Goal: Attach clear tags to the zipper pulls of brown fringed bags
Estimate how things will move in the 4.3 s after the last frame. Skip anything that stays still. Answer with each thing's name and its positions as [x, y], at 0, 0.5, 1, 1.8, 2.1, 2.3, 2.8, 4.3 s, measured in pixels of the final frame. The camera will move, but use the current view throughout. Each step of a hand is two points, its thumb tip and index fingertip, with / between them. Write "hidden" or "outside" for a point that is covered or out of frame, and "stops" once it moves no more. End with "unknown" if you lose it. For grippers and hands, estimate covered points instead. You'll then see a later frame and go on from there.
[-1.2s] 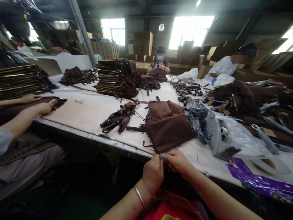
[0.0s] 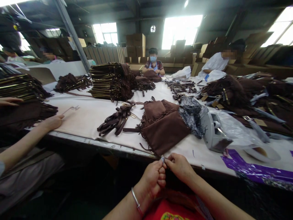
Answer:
brown fringed bag: [165, 134] [165, 133] [165, 134] [166, 135] [167, 135] [171, 134] [170, 137] [169, 134]
small clear plastic sleeve: [163, 160] [165, 160] [177, 170] [169, 164] [166, 163] [167, 164] [169, 167] [174, 172]
left hand: [163, 159]/[164, 166] [168, 162]/[170, 172] [164, 161]/[167, 166] [165, 164]/[166, 170] unknown
right hand: [166, 159]/[168, 165] [164, 158]/[168, 167] [165, 160]/[166, 166] [166, 162]/[168, 168] [166, 166]/[164, 169] unknown

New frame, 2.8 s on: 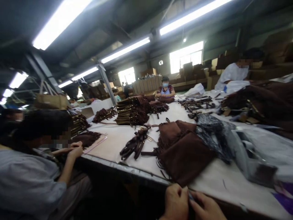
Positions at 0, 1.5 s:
small clear plastic sleeve: [191, 197] [197, 205]
left hand: [179, 178]/[179, 187] [193, 189]/[193, 197]
right hand: [191, 199]/[188, 200] [189, 194]/[192, 205]

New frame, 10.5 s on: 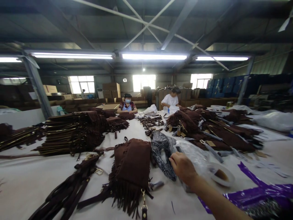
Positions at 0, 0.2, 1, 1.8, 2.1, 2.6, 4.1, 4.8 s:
long clear plastic sleeve: hidden hidden [159, 187] outside outside outside outside outside
right hand: [172, 158]/[172, 162] [167, 160]/[165, 161] [161, 193]/[164, 202] [156, 217]/outside outside outside outside [143, 189]/[147, 202]

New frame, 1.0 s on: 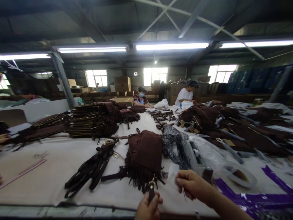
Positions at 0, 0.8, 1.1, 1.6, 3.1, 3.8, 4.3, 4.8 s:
brown strap with gold clasp: hidden [161, 214] [154, 211] [158, 202] [165, 211] [169, 206] [163, 215] [161, 216]
long clear plastic sleeve: [174, 174] outside outside outside outside [173, 215] outside [162, 216]
right hand: [175, 179]/[178, 186] [170, 197]/[174, 206] outside outside [167, 213]/outside [156, 173]/[161, 184] [156, 173]/[159, 183] [162, 188]/[162, 202]

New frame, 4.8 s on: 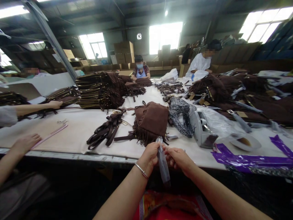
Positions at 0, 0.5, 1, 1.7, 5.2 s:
brown strap with gold clasp: [163, 164] [166, 169] [162, 162] [154, 169] [155, 158]
long clear plastic sleeve: [163, 164] [167, 174] [162, 169] [154, 176] [154, 169]
left hand: [162, 141]/[162, 144] [165, 148]/[165, 150] [164, 147]/[165, 151] [159, 148]/[159, 151] [158, 143]/[158, 150]
right hand: [165, 146]/[164, 156] [163, 180]/[164, 188] [163, 142]/[165, 149] [166, 144]/[169, 151] [217, 140]/[219, 147]

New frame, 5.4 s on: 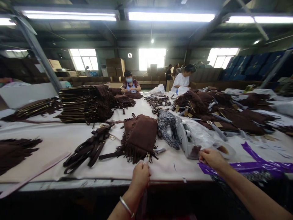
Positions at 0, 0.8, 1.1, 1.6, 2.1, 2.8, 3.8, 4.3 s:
brown strap with gold clasp: [145, 180] [147, 171] [146, 169] [146, 169] [146, 169] [142, 190] [146, 197] [149, 197]
long clear plastic sleeve: [143, 200] [147, 172] [147, 171] [147, 171] [147, 170] [139, 202] [146, 205] [150, 207]
left hand: [147, 161]/[148, 168] [146, 166]/[149, 171] [146, 166]/[149, 171] [146, 167]/[149, 171] [145, 167]/[147, 174] [145, 167]/[146, 172] [147, 169]/[149, 173] [150, 169]/[153, 175]

